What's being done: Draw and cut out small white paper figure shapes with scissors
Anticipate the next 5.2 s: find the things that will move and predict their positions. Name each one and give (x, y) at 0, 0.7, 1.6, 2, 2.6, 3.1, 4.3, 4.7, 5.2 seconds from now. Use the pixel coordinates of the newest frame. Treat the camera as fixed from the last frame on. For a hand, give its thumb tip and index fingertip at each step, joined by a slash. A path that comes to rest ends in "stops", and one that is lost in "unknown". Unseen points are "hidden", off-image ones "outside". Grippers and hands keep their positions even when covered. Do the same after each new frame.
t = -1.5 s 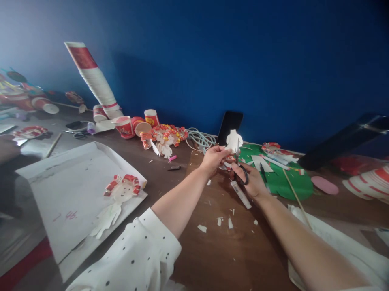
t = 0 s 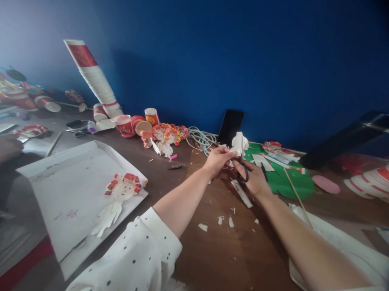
white paper figure cutout: (239, 144) (240, 143) (243, 146) (247, 148) (246, 147) (250, 149) (248, 150) (246, 153) (265, 149)
black-handled scissors: (242, 163) (242, 163) (260, 155) (262, 155) (263, 154) (264, 155) (262, 156) (263, 155) (281, 153)
left hand: (239, 151)/(229, 155) (238, 151)/(230, 155) (240, 153)/(231, 155) (237, 152)/(234, 154) (249, 161)/(243, 160) (246, 157)/(239, 160) (245, 159)/(239, 159) (243, 161)/(242, 160) (244, 163)/(243, 164)
right hand: (234, 161)/(231, 165) (233, 161)/(231, 167) (246, 155)/(249, 151) (248, 156)/(252, 155) (248, 155)/(253, 152) (249, 155)/(253, 155) (248, 156)/(251, 154) (249, 156)/(254, 154) (263, 149)/(273, 153)

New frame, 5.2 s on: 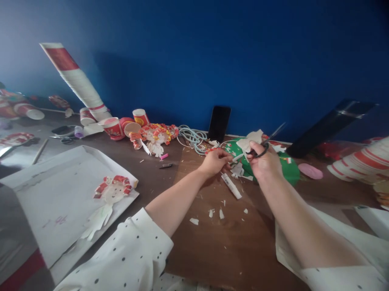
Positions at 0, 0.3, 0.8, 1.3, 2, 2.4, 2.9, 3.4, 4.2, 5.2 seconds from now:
white paper figure cutout: (250, 141) (239, 145) (218, 138) (217, 135) (225, 135) (227, 135) (229, 138) (229, 139) (231, 139) (224, 148)
black-handled scissors: (264, 144) (253, 144) (242, 149) (232, 153) (227, 155) (226, 156) (225, 158) (225, 158) (248, 147) hidden
left hand: (232, 157)/(231, 158) (225, 143)/(226, 147) (224, 145)/(220, 144) (221, 142)/(217, 143) (219, 142)/(217, 141) (218, 142)/(217, 140) (218, 142)/(218, 139) (218, 142)/(215, 139) (235, 152)/(227, 155) (226, 148)/(222, 149)
right hand: (248, 142)/(258, 145) (238, 147)/(246, 145) (233, 148)/(230, 146) (225, 154)/(222, 151) (220, 159)/(220, 164) (219, 161)/(221, 167) (219, 161)/(218, 165) (219, 162)/(215, 160) (235, 147)/(238, 140) unknown

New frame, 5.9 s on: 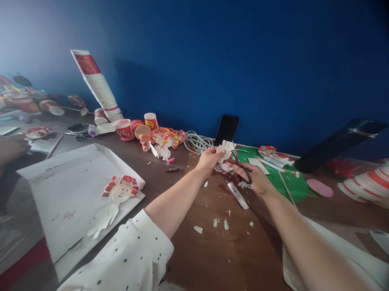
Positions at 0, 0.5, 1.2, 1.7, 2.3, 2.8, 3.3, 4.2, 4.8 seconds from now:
right hand: (232, 166)/(228, 165) (231, 166)/(227, 165) (231, 165)/(227, 165) (231, 165)/(228, 167) (231, 164)/(230, 171) (232, 165)/(231, 172) stops

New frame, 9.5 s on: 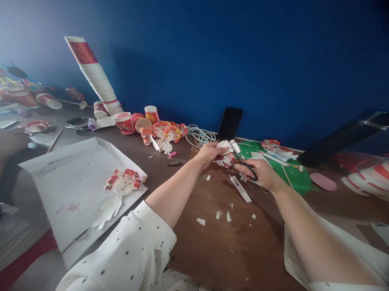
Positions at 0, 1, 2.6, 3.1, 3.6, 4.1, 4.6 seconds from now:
white paper figure cutout: (227, 147) (228, 148) (229, 148) (232, 148) (234, 149) (234, 149) (234, 152)
right hand: (234, 166)/(230, 165) (234, 165)/(230, 163) (237, 165)/(232, 164) (235, 163)/(236, 170) (238, 164)/(233, 165) (237, 164)/(236, 169) (235, 163)/(240, 172)

